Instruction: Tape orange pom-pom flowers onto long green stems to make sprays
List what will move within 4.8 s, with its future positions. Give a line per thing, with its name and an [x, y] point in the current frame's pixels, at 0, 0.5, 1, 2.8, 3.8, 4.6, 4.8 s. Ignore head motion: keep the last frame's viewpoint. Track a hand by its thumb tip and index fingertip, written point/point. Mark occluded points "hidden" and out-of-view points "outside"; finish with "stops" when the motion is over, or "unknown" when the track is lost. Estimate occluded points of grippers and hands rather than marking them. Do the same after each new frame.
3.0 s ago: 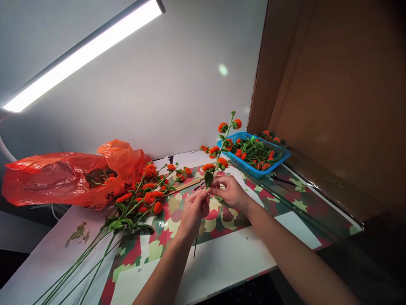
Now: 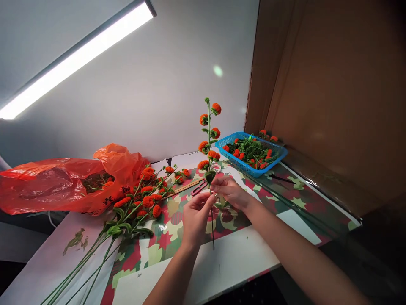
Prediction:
orange pom-pom flower spray: [209, 159] [212, 162] [206, 166] [238, 146] [210, 159] [210, 163] [219, 162]
green fuzzy leaf: hidden hidden hidden hidden [200, 183] [206, 186] [208, 196]
right hand: [210, 188]/[212, 187] [212, 193]/[212, 198] [207, 188]/[209, 193] [235, 169]/[241, 175] [211, 192]/[214, 194] [210, 189]/[213, 192] [217, 186]/[220, 189]

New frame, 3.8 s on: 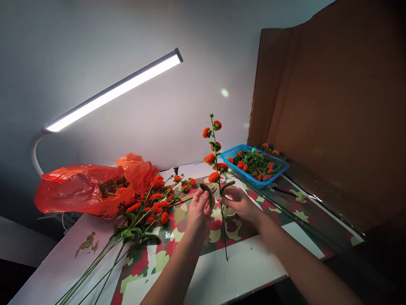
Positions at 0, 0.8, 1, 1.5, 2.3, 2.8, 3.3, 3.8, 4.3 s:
orange pom-pom flower spray: [218, 169] [217, 173] [226, 173] [225, 171] [224, 172] [221, 171] [220, 171] [219, 171] [216, 170]
green fuzzy leaf: [207, 191] [212, 195] [214, 204] [214, 199] [213, 190] [220, 189] [220, 188] [219, 187] [216, 187]
left hand: [210, 192]/[204, 191] [213, 198]/[215, 195] [205, 198]/[207, 196] [219, 203]/[221, 204] [215, 202]/[214, 201] [220, 200]/[219, 197] [224, 200]/[222, 197] stops

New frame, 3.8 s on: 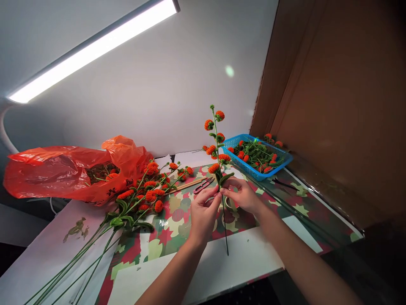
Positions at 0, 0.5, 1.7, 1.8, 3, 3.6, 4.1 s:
green fuzzy leaf: [218, 178] [214, 178] [222, 179] [222, 178] [210, 175] [210, 176] [213, 173]
left hand: [223, 194]/[221, 186] [221, 195]/[222, 190] [220, 192]/[219, 193] [220, 192]/[220, 195] [217, 193]/[218, 203] stops

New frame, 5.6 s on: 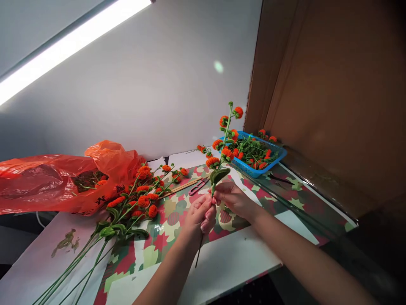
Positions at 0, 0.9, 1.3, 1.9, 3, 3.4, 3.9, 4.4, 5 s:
orange pom-pom flower spray: [220, 161] [217, 160] [216, 161] [219, 163] [204, 163] [203, 167] [203, 166] [204, 166] [209, 171]
green fuzzy leaf: [214, 177] [208, 172] [209, 174] [210, 173] [206, 180] [206, 180] [205, 181] [205, 180] [200, 180]
left hand: [213, 198]/[215, 205] [213, 199]/[215, 205] [217, 198]/[216, 201] [214, 202]/[216, 207] [206, 186]/[210, 184] [208, 185]/[208, 190] [202, 186]/[205, 182] [203, 186]/[204, 182] [210, 191]/[211, 190]

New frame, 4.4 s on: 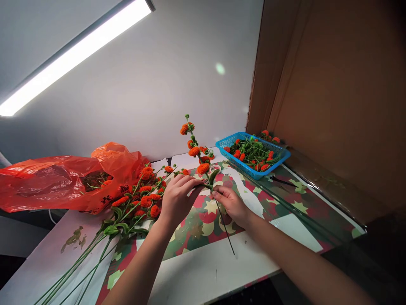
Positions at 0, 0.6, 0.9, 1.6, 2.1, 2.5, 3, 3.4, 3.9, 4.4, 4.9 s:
orange pom-pom flower spray: [204, 168] [209, 172] [208, 171] [198, 170] [199, 170] [198, 171] [191, 175] [190, 174] [188, 173] [184, 173] [184, 167]
green fuzzy leaf: [205, 182] [200, 181] [200, 184] [195, 187] [198, 186] [198, 180] [204, 181] [202, 181] [198, 180] [181, 187] [192, 177]
left hand: [202, 187]/[204, 184] [210, 192]/[211, 191] [212, 192]/[212, 195] [206, 193]/[207, 195] [211, 195]/[209, 203] [206, 193]/[208, 198] [207, 194]/[211, 195] [206, 194]/[207, 196] [202, 193]/[203, 194] [197, 190]/[202, 190] [201, 191]/[202, 194]
right hand: [211, 190]/[213, 199] [212, 192]/[211, 199] [210, 195]/[210, 204] [208, 198]/[206, 204] [206, 197]/[205, 202] [206, 197]/[211, 213] [209, 199]/[209, 208] [207, 200]/[209, 209] [213, 198]/[203, 198] [197, 197]/[197, 200] [200, 194]/[201, 197]

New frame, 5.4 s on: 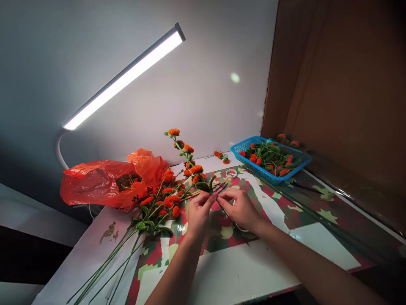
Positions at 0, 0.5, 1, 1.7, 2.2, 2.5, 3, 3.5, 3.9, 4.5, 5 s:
orange pom-pom flower spray: [199, 175] [198, 177] [201, 173] [202, 175] [211, 150] [208, 147] [196, 147] [206, 151] [214, 155] [211, 162] [200, 165]
green fuzzy leaf: [202, 186] [199, 187] [212, 182] [202, 184] [205, 154] [201, 151] [184, 155] [198, 157] [206, 158] [204, 171] [212, 171]
green floral tape roll: [243, 224] [243, 224] [243, 224] [243, 224] [251, 201] [256, 204] [293, 216] [281, 230] [278, 208] stops
left hand: [217, 194]/[213, 206] [217, 195]/[216, 201] [221, 195]/[222, 198] [216, 194]/[216, 201] [213, 173]/[209, 176] [208, 170]/[204, 174] [195, 172]/[193, 175] [204, 172]/[201, 175] [214, 174]/[213, 178] [216, 183]/[216, 185] [219, 187]/[220, 188]
right hand: [219, 198]/[217, 205] [219, 200]/[221, 206] [221, 197]/[220, 202] [224, 197]/[224, 203] [246, 212]/[235, 204] [253, 219]/[243, 205] [277, 202]/[274, 208] [276, 225]/[270, 225] [243, 194]/[238, 188] [217, 186]/[221, 190] [222, 189]/[222, 194]

